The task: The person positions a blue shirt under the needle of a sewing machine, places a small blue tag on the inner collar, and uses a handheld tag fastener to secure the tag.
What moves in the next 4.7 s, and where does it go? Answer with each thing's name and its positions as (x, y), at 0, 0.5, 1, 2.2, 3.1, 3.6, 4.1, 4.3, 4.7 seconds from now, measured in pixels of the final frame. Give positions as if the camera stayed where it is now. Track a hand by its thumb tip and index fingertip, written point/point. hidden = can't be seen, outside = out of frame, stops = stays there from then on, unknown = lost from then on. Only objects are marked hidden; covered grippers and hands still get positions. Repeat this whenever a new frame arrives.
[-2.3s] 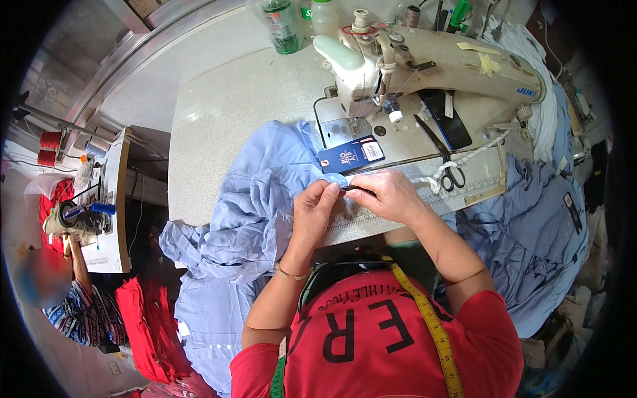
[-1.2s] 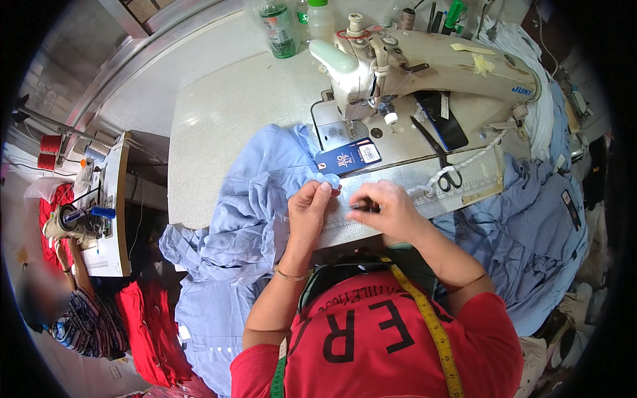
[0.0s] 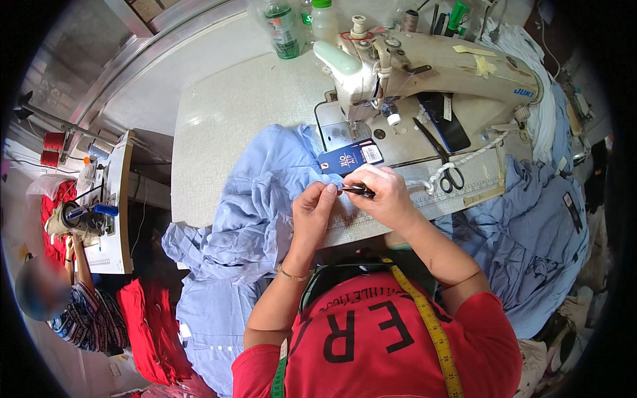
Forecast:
right hand: (351, 194)/(351, 184) (357, 186)/(360, 178) (354, 199)/(359, 188) (349, 199)/(352, 195) (353, 198)/(361, 188) (354, 197)/(363, 191) (351, 198)/(359, 191) stops

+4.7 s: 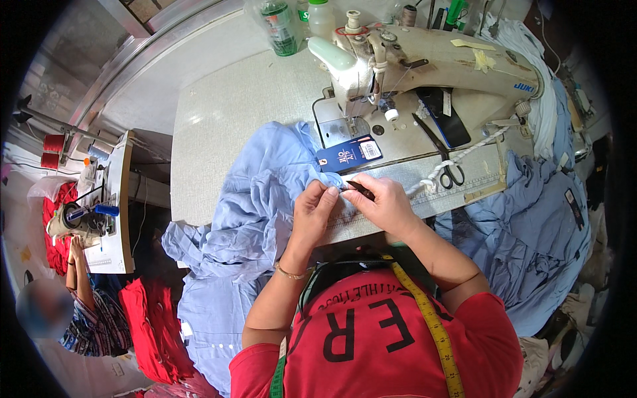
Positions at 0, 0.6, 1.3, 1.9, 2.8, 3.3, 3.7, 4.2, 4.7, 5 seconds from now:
black thread snips: (361, 190) (368, 175) (374, 159) (348, 153) (365, 165) (362, 184) (353, 185) (353, 186) (370, 181) (362, 189)
dark blue hang tag: (348, 154) (348, 154) (351, 155) (340, 172) (350, 157) stops
left hand: (335, 188)/(339, 191) (342, 196)/(344, 194) (342, 201)/(340, 210) (329, 177)/(323, 164) (337, 184)/(336, 184) (338, 188)/(337, 191) stops
right hand: (348, 194)/(354, 187) (342, 225)/(348, 214) (357, 170)/(361, 161) (336, 162)/(334, 147) (347, 181)/(345, 163) (357, 189)/(356, 174) (358, 193)/(357, 181) (360, 192)/(358, 181) (355, 194)/(357, 187) (348, 196)/(352, 186)

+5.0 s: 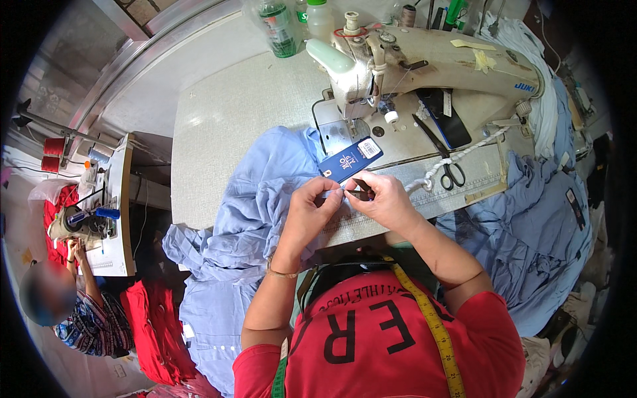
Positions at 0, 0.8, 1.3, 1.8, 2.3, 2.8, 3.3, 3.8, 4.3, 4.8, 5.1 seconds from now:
black thread snips: (362, 191) (376, 222) (362, 179) (356, 183) (362, 177) (362, 181) (358, 192) (350, 192) (348, 194) (360, 190) (362, 190)
left hand: (338, 193)/(337, 193) (330, 189)/(332, 189) (335, 190)/(334, 186) (334, 191)/(330, 183) (331, 192)/(328, 180) (335, 192)/(338, 195) stops
right hand: (349, 198)/(352, 188) (364, 240)/(367, 240) (342, 195)/(338, 178) (340, 198)/(339, 186) (343, 193)/(339, 178) (344, 193)/(341, 180) (355, 199)/(356, 183) (356, 197)/(358, 188) (358, 194)/(360, 193) (352, 201)/(351, 186) (349, 202)/(347, 188)

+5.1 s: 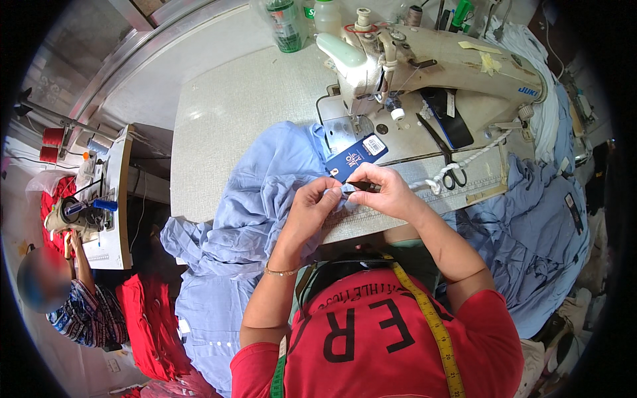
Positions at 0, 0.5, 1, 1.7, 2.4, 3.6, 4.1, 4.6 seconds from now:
black thread snips: (364, 186) (366, 218) (363, 190) (372, 185) (362, 189) (375, 176) (358, 192) (374, 178)
right hand: (352, 198)/(349, 184) (350, 232)/(353, 216) (347, 192)/(353, 186) (354, 188)/(361, 180) (350, 200)/(350, 187) (352, 187)/(355, 176) (344, 192)/(350, 186) (351, 190)/(355, 184)

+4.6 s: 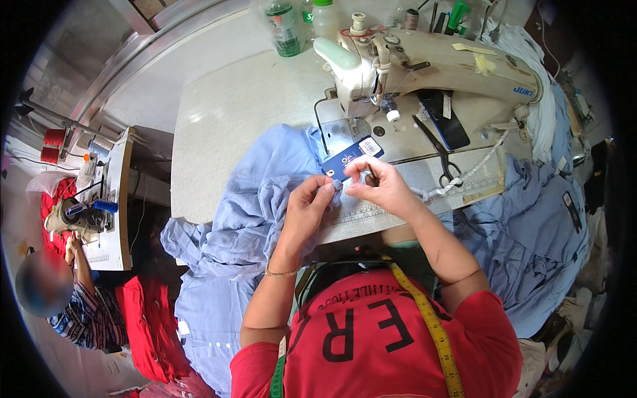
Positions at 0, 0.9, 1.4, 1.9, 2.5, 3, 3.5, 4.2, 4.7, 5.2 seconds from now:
black thread snips: (371, 179) (359, 195) (361, 194) (366, 205) (366, 207) (366, 208) (365, 196) (364, 180) (355, 205) (360, 189)
left hand: (332, 186)/(336, 186) (337, 201)/(333, 198) (335, 203)/(330, 200) (337, 210)/(335, 204) (338, 197)/(334, 195) (341, 254)/(338, 241) (324, 182)/(328, 185) (335, 195)/(335, 188) stops
right hand: (349, 190)/(353, 185) (348, 199)/(348, 189) (348, 200)/(348, 191) (353, 199)/(356, 195) (355, 206)/(355, 205) (354, 200)/(354, 195) (347, 181)/(344, 171) (347, 183)/(347, 176) (348, 194)/(346, 189) (348, 186)/(348, 178)

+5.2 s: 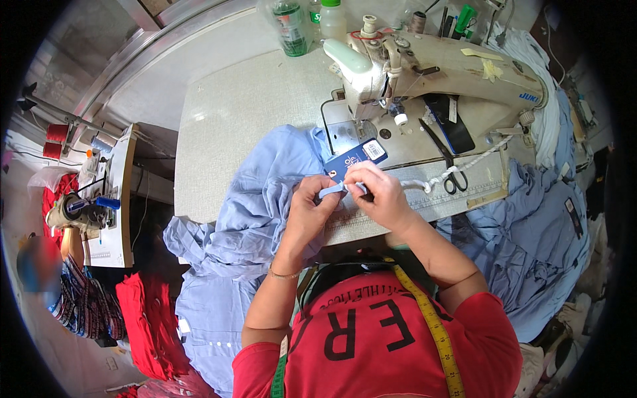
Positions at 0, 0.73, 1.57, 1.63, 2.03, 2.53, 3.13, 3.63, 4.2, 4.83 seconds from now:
right hand: (353, 188)/(354, 181) (346, 195)/(342, 169) (345, 193)/(341, 165) (346, 192)/(342, 165) (347, 189)/(342, 167) (356, 186)/(352, 170) (350, 200)/(356, 181) (350, 200)/(355, 182) (350, 200)/(356, 183) (351, 201)/(356, 191)

